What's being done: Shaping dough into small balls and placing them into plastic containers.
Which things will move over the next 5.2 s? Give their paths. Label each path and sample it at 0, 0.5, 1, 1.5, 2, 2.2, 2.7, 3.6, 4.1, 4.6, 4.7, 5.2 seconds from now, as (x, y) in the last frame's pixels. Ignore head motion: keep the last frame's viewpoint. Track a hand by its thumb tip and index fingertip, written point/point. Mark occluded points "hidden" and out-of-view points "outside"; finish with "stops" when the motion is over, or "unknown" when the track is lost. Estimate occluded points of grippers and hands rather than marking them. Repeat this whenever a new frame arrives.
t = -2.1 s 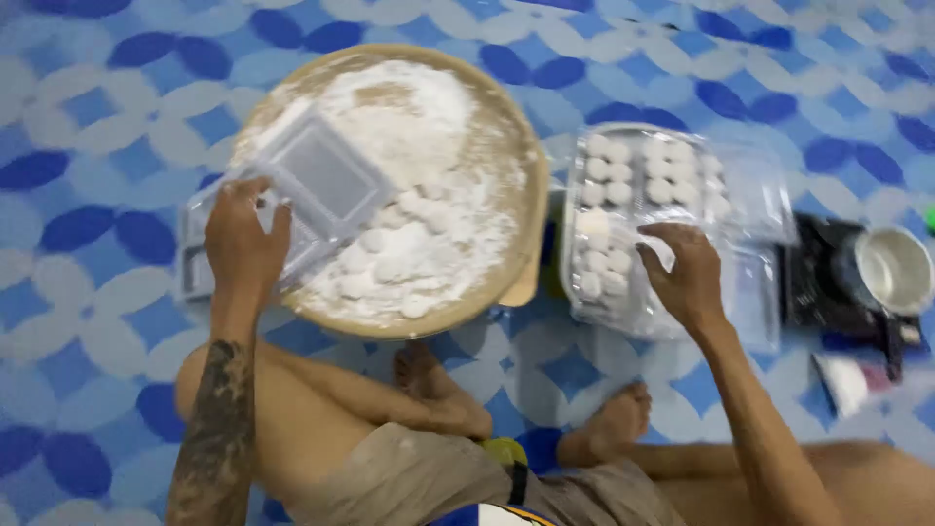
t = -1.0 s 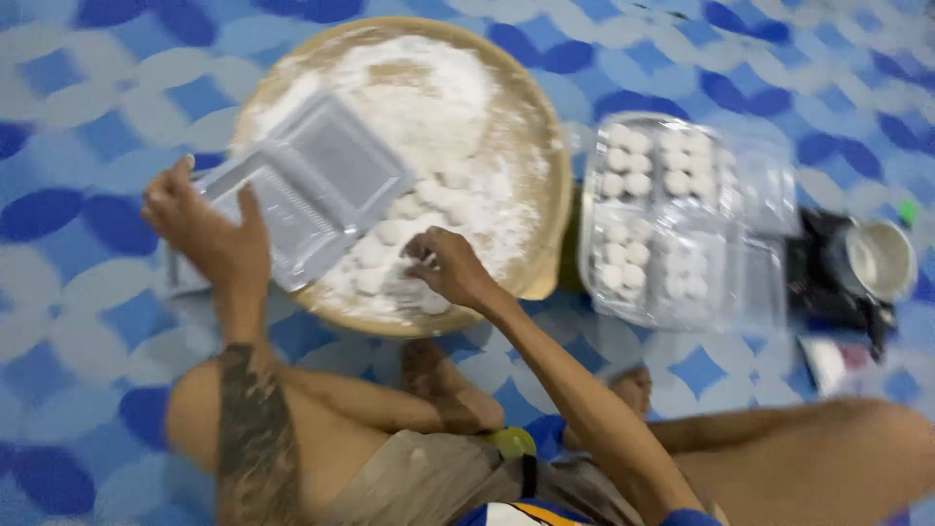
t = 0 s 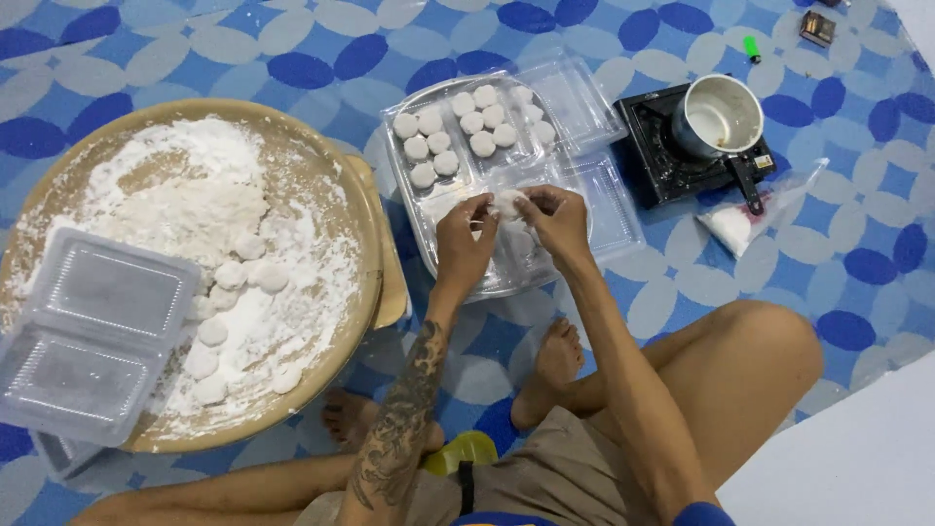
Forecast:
white dough ball: hidden hidden hidden hidden (252, 317) (223, 306) (216, 299) (331, 267) (518, 200) (500, 210) stops
left hand: (497, 213)/(493, 198) (263, 259)/(262, 242) (270, 275)/(267, 262) (270, 303)/(246, 273) (216, 304)/(210, 289) (232, 303)/(228, 291) (245, 296)/(231, 284) (327, 278)/(310, 258) (405, 278)/(402, 258) (226, 304)/(221, 284) (215, 303)/(204, 282) (190, 305)/(172, 281)
right hand: (514, 202)/(519, 196) (500, 206)/(507, 199) (420, 211)/(426, 205) (290, 273)/(296, 271) (283, 309)/(276, 295) (259, 312)/(267, 284) (259, 285)/(270, 275) (346, 265)/(356, 247) (523, 197)/(519, 186) (313, 269)/(308, 256) (260, 286)/(252, 269) (225, 299)/(234, 257)

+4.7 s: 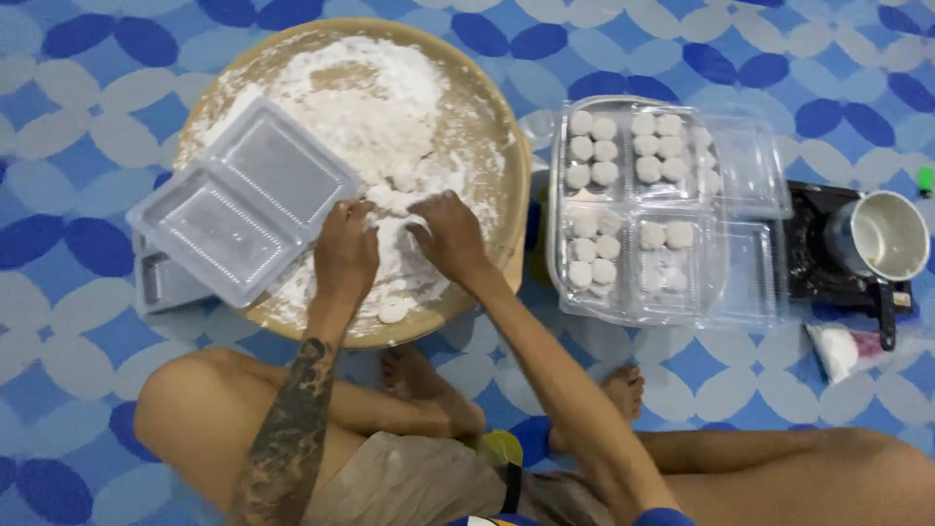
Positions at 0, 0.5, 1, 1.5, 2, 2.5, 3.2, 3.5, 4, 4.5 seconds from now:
white dough ball: hidden (372, 213) (397, 228) (415, 228) (418, 221) (603, 230) (654, 265) stops
white dough ball: hidden hidden hidden hidden hidden hidden hidden hidden (391, 216) (391, 251)
left hand: (374, 230)/(373, 207) (363, 224)/(353, 197) (399, 234)/(398, 217) (408, 229)/(405, 223) (412, 233)/(399, 215) (421, 239)/(414, 217) (395, 264)/(399, 236) (388, 254)/(387, 232) (385, 246)/(383, 227) (400, 241)/(398, 225)
right hand: (411, 227)/(411, 210) (381, 229)/(402, 193) (408, 233)/(416, 216) (415, 235)/(429, 217) (416, 233)/(425, 210) (586, 230)/(600, 217) (554, 243)/(557, 229) (405, 216)/(421, 205) (404, 227)/(422, 211) (415, 257)/(428, 240)

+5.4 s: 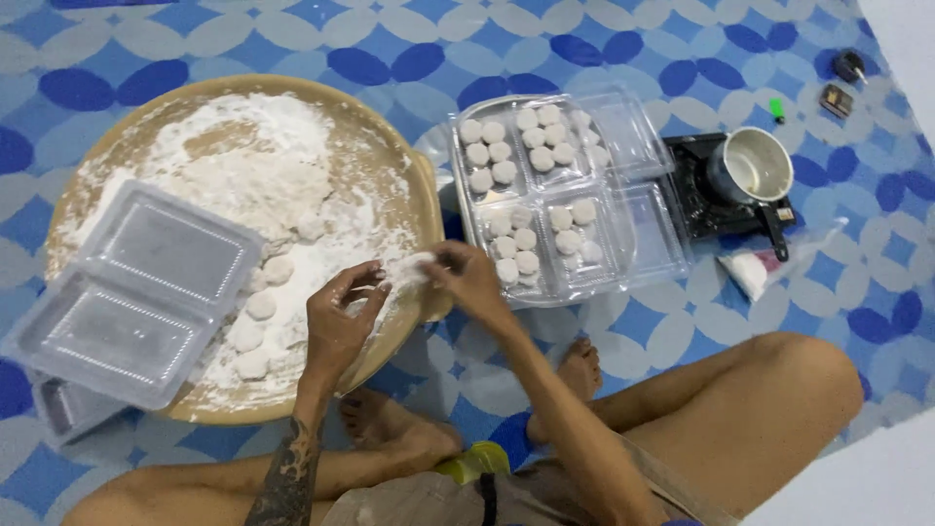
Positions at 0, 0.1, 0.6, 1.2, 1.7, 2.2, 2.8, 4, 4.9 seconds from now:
white dough ball: (415, 266) (480, 247) (598, 245) (607, 256) stops
white dough ball: (337, 353) (337, 353) (337, 353) (343, 352) (326, 314) (341, 297) (353, 287) (409, 290) (586, 265)
left hand: (389, 284)/(380, 264) (393, 285)/(383, 263) (325, 308)/(328, 285) (306, 320)/(312, 299) (327, 292)/(349, 311) (344, 290)/(347, 288) (360, 296)/(351, 277) (403, 298)/(401, 281) (559, 282)/(562, 267)
right hand: (418, 267)/(425, 253) (480, 241)/(490, 227) (600, 242)/(595, 230) (353, 350)/(353, 348) (342, 318)/(340, 301) (355, 298)/(361, 293) (372, 282)/(375, 285) (411, 288)/(414, 284) (585, 268)/(587, 258)

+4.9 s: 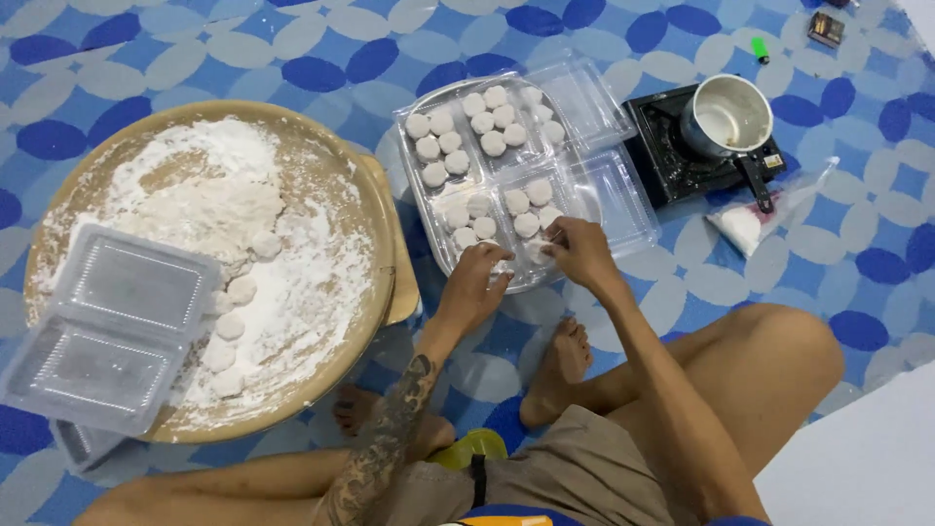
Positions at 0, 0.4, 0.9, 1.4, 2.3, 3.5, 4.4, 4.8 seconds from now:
white dough ball: (538, 251) (552, 254) (542, 284) stops
white dough ball: hidden hidden hidden hidden (310, 322) (302, 328) (319, 321) (549, 252)
left hand: (510, 273)/(513, 256) (342, 297)/(347, 287) (239, 355)/(231, 339) (253, 362)/(242, 346) (316, 337)/(305, 320) (308, 338)/(299, 321) (309, 338)/(297, 321) (291, 332)/(286, 317)
right hand: (547, 251)/(548, 240) (543, 255)/(541, 238) (401, 331)/(393, 319) (347, 355)/(341, 347) (325, 317)/(334, 308) (308, 321)/(318, 315) (334, 307)/(342, 304) (538, 253)/(547, 237)

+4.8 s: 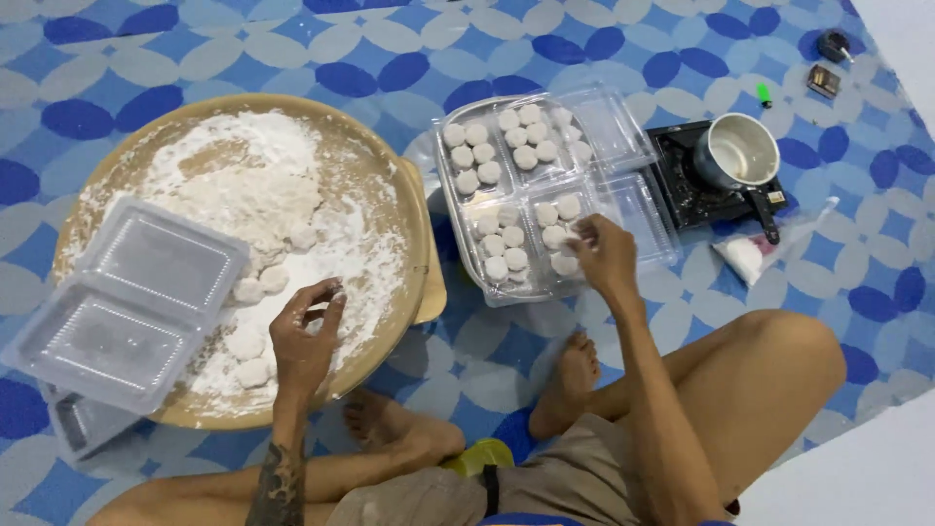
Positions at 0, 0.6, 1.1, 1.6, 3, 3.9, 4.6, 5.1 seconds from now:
stack of clear plastic containers: (127, 304) (127, 304) (127, 304) (121, 309) (105, 298) (105, 297) (113, 292) (117, 293)
white dough ball: (579, 243) (585, 258) (587, 265) (588, 272) stops
left hand: (344, 297)/(339, 283) (346, 291)/(345, 277) (306, 290)/(302, 275) (231, 306)/(221, 293) (210, 310)/(214, 296) (204, 306)/(213, 291) (202, 308)/(201, 292) (205, 308)/(205, 293)
right hand: (567, 244)/(575, 230) (592, 250)/(595, 239) (515, 273)/(519, 272) (389, 319)/(387, 315) (290, 312)/(271, 286) (306, 285)/(316, 234) (277, 344)/(263, 335) (296, 331)/(283, 320)

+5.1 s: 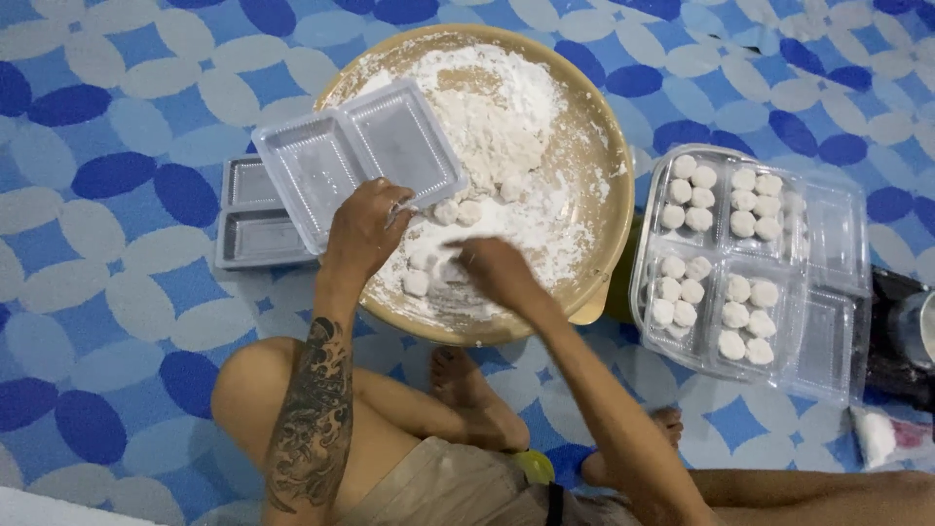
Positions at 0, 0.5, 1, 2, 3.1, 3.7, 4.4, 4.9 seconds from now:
single clear plastic container: hidden hidden hidden hidden (745, 290) (716, 295) (752, 257) (723, 187)
left hand: (406, 209)/(410, 196) (418, 221)/(421, 203) (419, 211)/(422, 201) (442, 224)/(442, 217) (682, 267)/(668, 232) (655, 270)/(649, 228) (664, 250)/(659, 206) (649, 199)/(649, 167)
right hand: (457, 265)/(447, 249) (506, 202)/(516, 177) (497, 210)/(505, 184) (460, 176)/(453, 163) (820, 307)/(814, 299) (773, 326)/(791, 312) (825, 285)/(842, 289) (782, 209)/(801, 203)

